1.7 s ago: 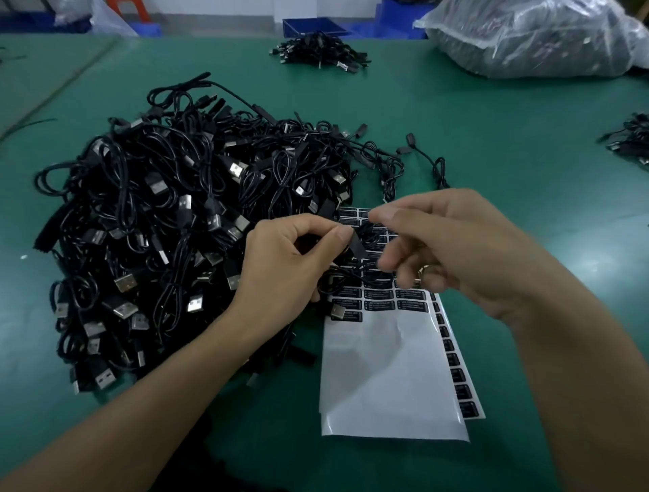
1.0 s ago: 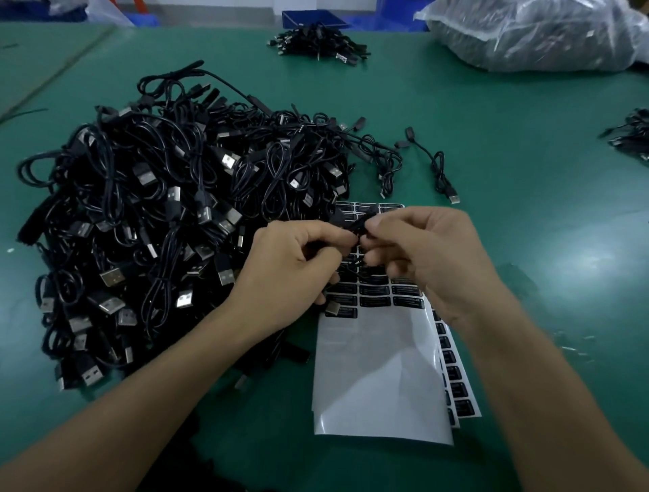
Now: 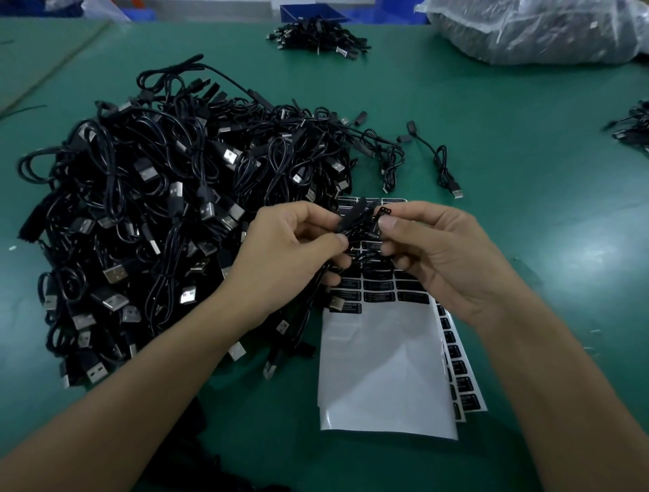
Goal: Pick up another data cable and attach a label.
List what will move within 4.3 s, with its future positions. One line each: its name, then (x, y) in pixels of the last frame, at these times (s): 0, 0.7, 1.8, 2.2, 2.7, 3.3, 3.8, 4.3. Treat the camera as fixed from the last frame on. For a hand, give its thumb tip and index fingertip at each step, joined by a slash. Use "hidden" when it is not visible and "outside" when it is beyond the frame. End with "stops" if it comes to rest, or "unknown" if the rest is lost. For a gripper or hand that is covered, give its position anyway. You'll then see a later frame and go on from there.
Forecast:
small black printed label: (381, 215) (371, 224) (368, 232) (363, 242) (361, 241) (362, 220) (371, 218) (374, 218)
left hand: (344, 241)/(346, 234) (337, 244)/(354, 233) (336, 238)/(356, 245) (355, 240)/(356, 251) (349, 237)/(350, 245) (345, 224)/(347, 232) (348, 236)/(352, 238) (345, 245)/(352, 224)
right hand: (381, 229)/(377, 215) (373, 236)/(376, 212) (365, 244)/(374, 231) (355, 254)/(355, 221) (357, 256)/(368, 214) (358, 230)/(367, 229) (369, 223)/(388, 218) (365, 228)/(379, 221)

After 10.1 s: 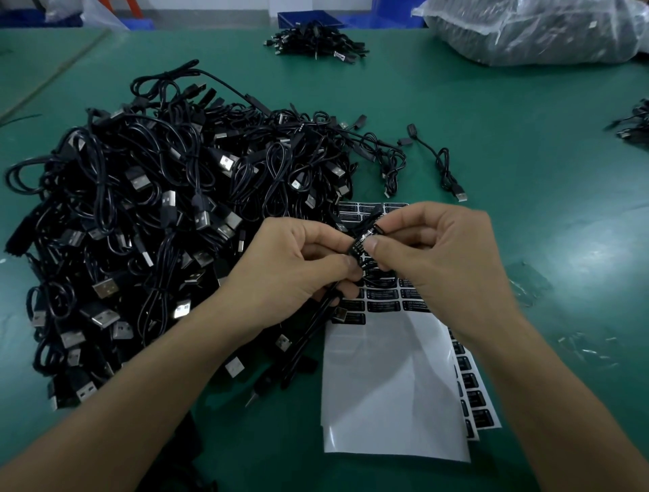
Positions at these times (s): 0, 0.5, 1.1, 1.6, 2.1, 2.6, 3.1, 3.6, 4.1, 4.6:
bundled black USB cable: (316, 315) (317, 316) (316, 317) (315, 314) (312, 314) (308, 315) (305, 310) (308, 300) (319, 276) (299, 249)
small black printed label: (364, 239) (364, 240) (366, 240) (367, 233) (372, 234) (367, 238) (361, 239) (361, 227) (346, 196) (316, 163)
left hand: (354, 267)/(361, 261) (354, 265)/(358, 256) (358, 264)/(361, 259) (349, 250)/(358, 259) (352, 251)/(363, 259) (354, 249)/(356, 261) (345, 241)/(355, 253) (345, 238)/(355, 231) (345, 219)/(337, 210) (313, 184)/(297, 186)
right hand: (360, 241)/(375, 230) (360, 242)/(377, 232) (360, 241)/(376, 235) (356, 239)/(378, 225) (354, 241)/(362, 239) (387, 212)/(365, 243) (372, 229)/(362, 238) (357, 241)/(364, 209) (347, 240)/(341, 232) (295, 249)/(291, 252)

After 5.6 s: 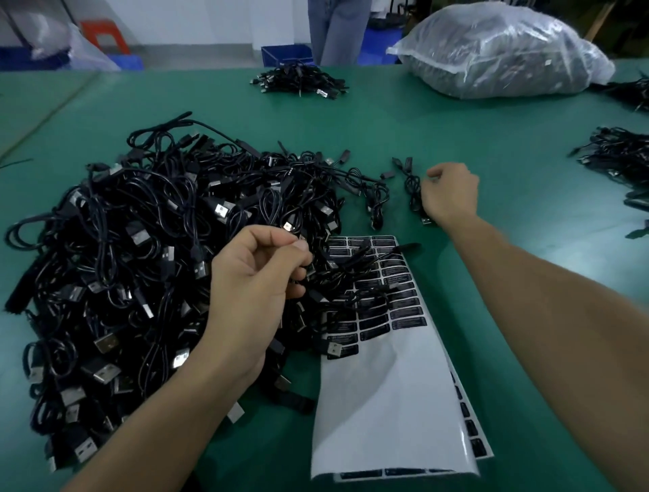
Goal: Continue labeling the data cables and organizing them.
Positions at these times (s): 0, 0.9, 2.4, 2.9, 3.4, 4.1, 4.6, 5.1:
bundled black USB cable: hidden hidden (343, 279) (348, 283) (317, 278) (313, 262) (311, 292) (318, 302)
left hand: (300, 245)/(301, 244) (301, 264)/(294, 248) (337, 309)/(343, 258) (357, 312)/(344, 278) (297, 269)/(296, 262) (307, 236)/(318, 229) (315, 285)/(316, 293) (336, 286)/(334, 306)
right hand: (437, 187)/(435, 186) (314, 246)/(311, 257) (374, 264)/(371, 234) (383, 274)/(380, 213) (408, 253)/(411, 229) (371, 297)/(357, 290) (372, 288)/(362, 275) (357, 295)/(370, 288)

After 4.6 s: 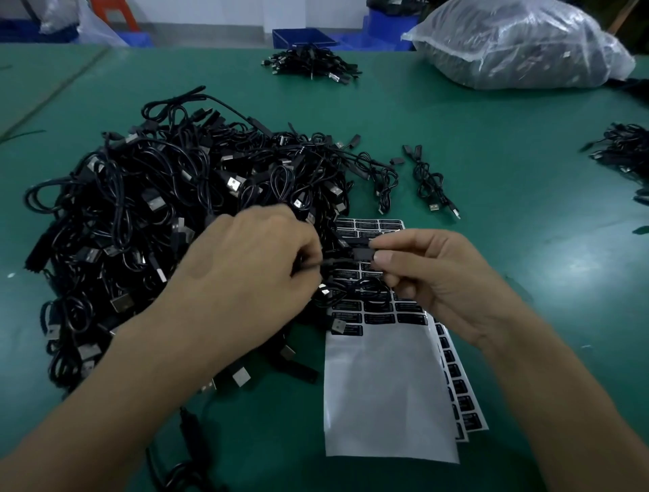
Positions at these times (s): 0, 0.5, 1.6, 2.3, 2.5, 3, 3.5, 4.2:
bundled black USB cable: (319, 265) (325, 276) (345, 309) (335, 298) (338, 306) (336, 305) (333, 295) (309, 261)
small black printed label: hidden hidden hidden hidden (372, 314) (362, 312) (351, 299) (336, 267)
white sheet of black labels: (384, 339) (384, 339) (399, 335) (393, 327) (396, 333) (394, 330) (400, 329) (391, 340)
left hand: (324, 258)/(324, 266) (344, 261)/(341, 280) (382, 325)/(360, 314) (375, 318)/(358, 319) (381, 322)/(361, 323) (368, 322)/(354, 322) (351, 299)/(349, 313) (331, 251)/(326, 270)
right hand: (380, 264)/(370, 251) (364, 271)/(376, 265) (385, 325)/(415, 265) (392, 314)/(390, 276) (379, 322)/(381, 281) (376, 319)/(378, 286) (384, 312)/(397, 279) (318, 289)/(343, 269)

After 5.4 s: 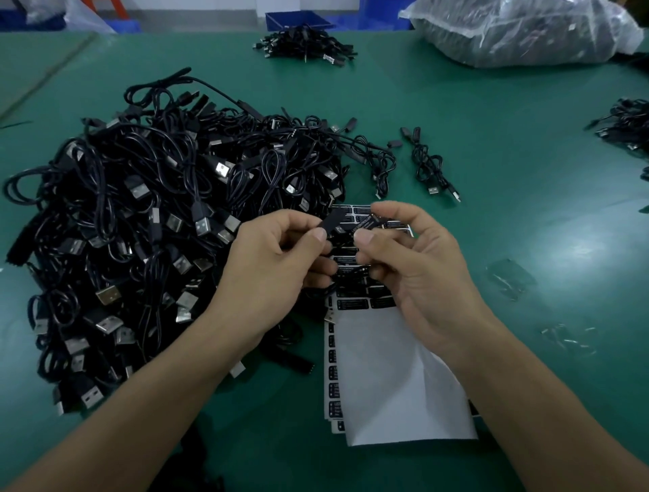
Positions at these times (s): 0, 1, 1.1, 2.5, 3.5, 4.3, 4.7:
bundled black USB cable: (315, 256) (324, 276) (323, 276) (325, 278) stops
small black printed label: (366, 223) (366, 223) (368, 222) (358, 233) stops
left hand: (319, 232)/(329, 229) (345, 261)/(349, 245) (348, 265)/(349, 244) (348, 264)/(350, 247) (352, 266)/(352, 249) (353, 267)/(352, 252) (354, 268)/(351, 255)
right hand: (361, 239)/(370, 210) (361, 232)/(367, 219) (360, 232)/(373, 212) (353, 241)/(364, 223) (352, 243)/(377, 230) (353, 242)/(376, 227) (353, 242)/(381, 233)

